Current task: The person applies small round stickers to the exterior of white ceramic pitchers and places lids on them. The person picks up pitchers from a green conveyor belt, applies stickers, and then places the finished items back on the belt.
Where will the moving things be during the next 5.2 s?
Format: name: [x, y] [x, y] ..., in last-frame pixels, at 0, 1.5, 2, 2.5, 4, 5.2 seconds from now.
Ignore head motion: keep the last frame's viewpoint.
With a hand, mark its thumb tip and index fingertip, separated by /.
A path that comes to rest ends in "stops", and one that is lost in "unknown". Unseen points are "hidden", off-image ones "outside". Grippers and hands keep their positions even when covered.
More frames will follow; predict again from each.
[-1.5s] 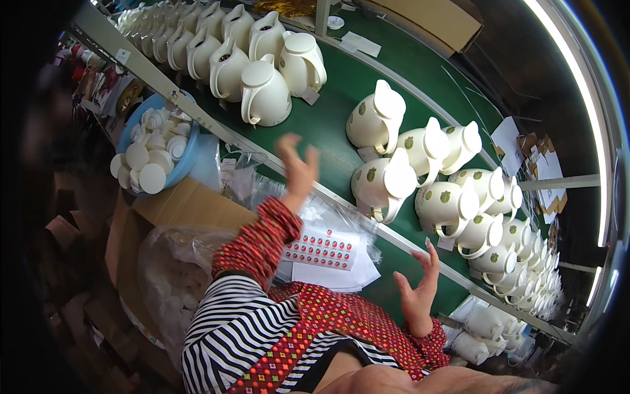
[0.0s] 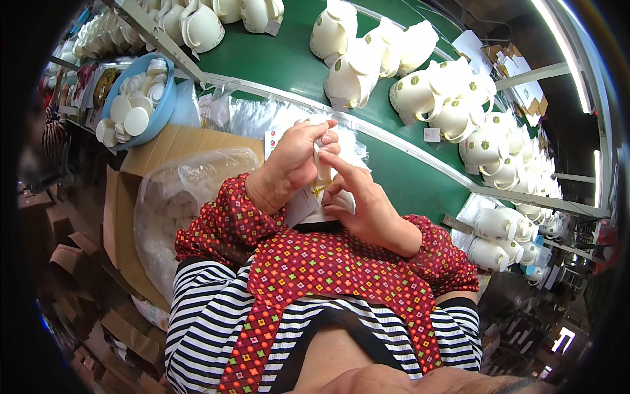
white pitcher with green motifs: [323, 187] outside [327, 1] stops
white pitcher with green motifs: [261, 13] [261, 13] [261, 13] [278, 26] [300, 73] [297, 46]
sheet of round red stickers: [273, 143] [273, 143] [273, 143] [273, 143] [273, 143] [306, 154]
left hand: [326, 122]/[336, 123] outside [297, 12]/[279, 11] [268, 5]/[275, 12] [293, 68]/[307, 86] [301, 146]/[300, 136]
right hand: [331, 211]/[319, 157] [364, 155]/[380, 123] [365, 142]/[366, 131] [371, 115]/[374, 108] [328, 178]/[349, 134] [312, 142]/[310, 134]

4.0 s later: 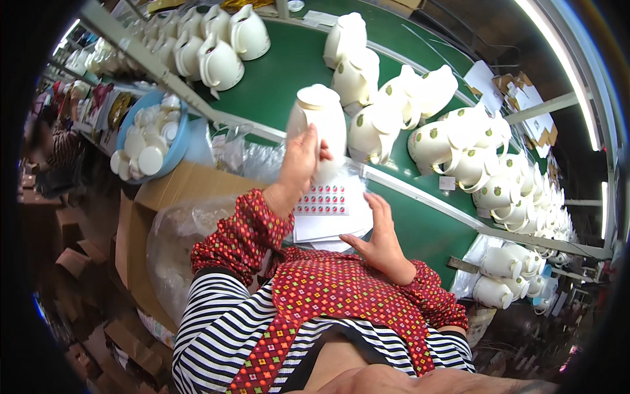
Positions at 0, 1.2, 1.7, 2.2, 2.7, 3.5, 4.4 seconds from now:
white pitcher with green motifs: [317, 128] [314, 91] stops
white pitcher with green motifs: [220, 65] [220, 65] [220, 65] [221, 66] [281, 144] [303, 237] [264, 78]
sheet of round red stickers: [322, 199] [320, 201] [298, 198] [295, 173] stops
small round red-green sticker: hidden hidden hidden [324, 185] [310, 197] [313, 252] hidden
left hand: [311, 125]/[324, 144] [316, 194]/[315, 183] [303, 177]/[301, 176] [219, 74]/[217, 80] [259, 123]/[269, 116] [309, 180]/[317, 176] [251, 80]/[266, 100]
right hand: [342, 238]/[365, 196] [327, 190]/[325, 181] [315, 185]/[314, 180] [327, 187]/[330, 182] [314, 198]/[317, 189] [313, 259]/[318, 245] [328, 196]/[329, 182]

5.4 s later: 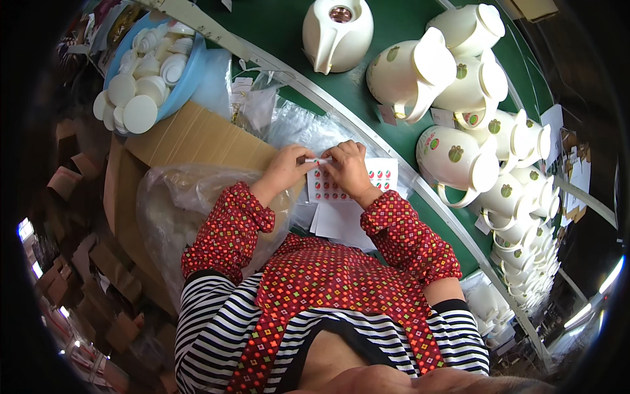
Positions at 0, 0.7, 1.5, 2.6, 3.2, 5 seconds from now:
white pitcher with green motifs: outside outside outside outside outside [317, 214]
sheet of round red stickers: [349, 180] [361, 185] [369, 193] [371, 170] [340, 165] [335, 145]
small round red-green sticker: hidden [334, 163] [362, 172] [362, 179] [387, 179] [358, 274]
left hand: [311, 171]/[310, 155] [325, 161]/[327, 158] [349, 172]/[346, 164] [350, 190]/[347, 171] [305, 151]/[293, 131] [262, 150]/[274, 137]
right hand: [326, 168]/[326, 159] [339, 169]/[346, 157] [360, 184]/[369, 174] [365, 191]/[370, 188] [388, 193]/[394, 185] [362, 276]/[364, 272]

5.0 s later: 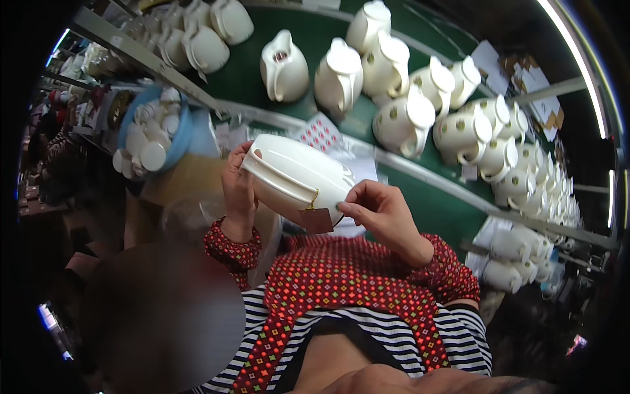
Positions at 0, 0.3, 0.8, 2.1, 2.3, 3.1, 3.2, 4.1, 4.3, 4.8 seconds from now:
white pitcher with green motifs: [298, 181] [307, 219] [298, 228] [240, 136] [237, 131] [231, 154] [231, 154] [241, 134] [246, 132] [247, 136]
round white lid: hidden hidden hidden hidden hidden [154, 139] [155, 135] [260, 113] [261, 113] [264, 108]
small round red-green sticker: [340, 206] [338, 246] [328, 244] hidden hidden hidden hidden hidden hidden hidden
left hand: [248, 147]/[256, 142] [263, 195]/[271, 191] [247, 212]/[250, 197] [258, 142]/[245, 136] [256, 137]/[246, 122] [172, 156]/[155, 149] [167, 157]/[154, 149] [259, 149]/[224, 128] [265, 145]/[230, 119] [268, 146]/[233, 117]
right hand: [342, 204]/[346, 205] [340, 246]/[343, 246] [331, 245]/[338, 244] [313, 204]/[313, 196] [293, 186]/[293, 179] [166, 151]/[143, 140] [167, 150]/[152, 147] [251, 112]/[239, 93] [259, 135]/[233, 102] [264, 127]/[234, 115]

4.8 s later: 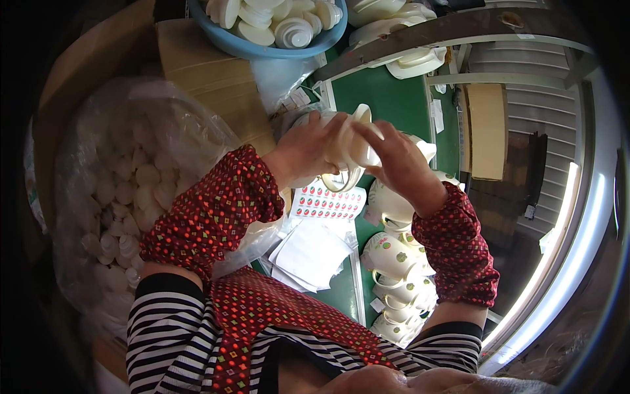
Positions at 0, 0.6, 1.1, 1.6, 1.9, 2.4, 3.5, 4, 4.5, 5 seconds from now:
white pitcher with green motifs: [421, 151] [421, 151] [421, 151] [421, 151] [421, 151] [421, 151] [401, 160] [401, 161] [396, 160] [390, 159]
white pitcher with green motifs: [335, 146] [336, 143] [337, 145] [338, 142] [336, 141] [327, 135] stops
round white lid: [362, 143] [362, 139] [361, 142] [359, 141] [353, 135] [340, 132] [345, 137] stops
left hand: [333, 172]/[347, 118] [332, 170]/[340, 116] [333, 171]/[343, 116] [330, 170]/[342, 117] [329, 166]/[339, 114] [323, 161]/[326, 111] [393, 177]/[387, 165] [392, 183]/[381, 176] stops
right hand: [363, 168]/[359, 126] [346, 163]/[372, 114] [352, 159]/[369, 125] [362, 168]/[359, 117] [344, 156]/[369, 118] [334, 122]/[367, 118] [415, 175]/[426, 147] [416, 178]/[431, 146] [412, 178]/[425, 158] [403, 165]/[419, 151]

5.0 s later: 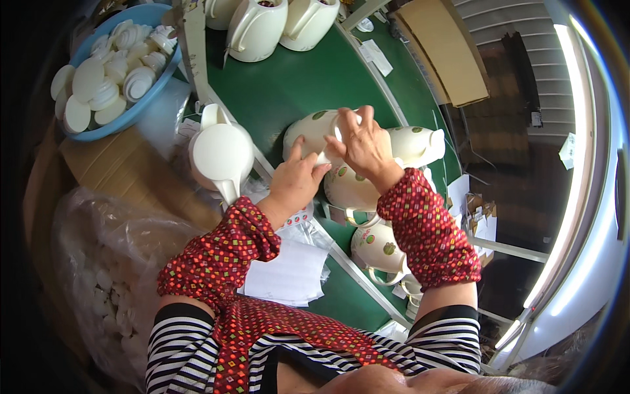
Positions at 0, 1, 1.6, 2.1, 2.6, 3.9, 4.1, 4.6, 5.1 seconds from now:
white pitcher with green motifs: [317, 137] [388, 100] [403, 108] stops
white pitcher with green motifs: [220, 155] [242, 141] [355, 133] stops
sheet of round red stickers: [298, 216] [298, 216] [298, 216] [314, 276] [336, 373] outside outside outside [288, 390]
round white lid: [220, 152] [248, 125] [381, 121] stops
round white lid: [345, 131] [412, 89] [425, 99] stops
left hand: [326, 167]/[313, 162] [256, 189]/[248, 184] [312, 166]/[304, 134] [299, 285]/[301, 235] [324, 362]/[324, 347] outside/[301, 385] outside/[286, 384] [252, 381]/[250, 371] [261, 370]/[266, 360]
right hand: [328, 138]/[344, 111] [404, 97]/[420, 85] [303, 210]/[321, 191] [322, 267]/[348, 228] [349, 359]/[374, 343] [340, 392]/[344, 387] [341, 379]/[342, 378] [336, 371]/[376, 348] [297, 370]/[304, 364]

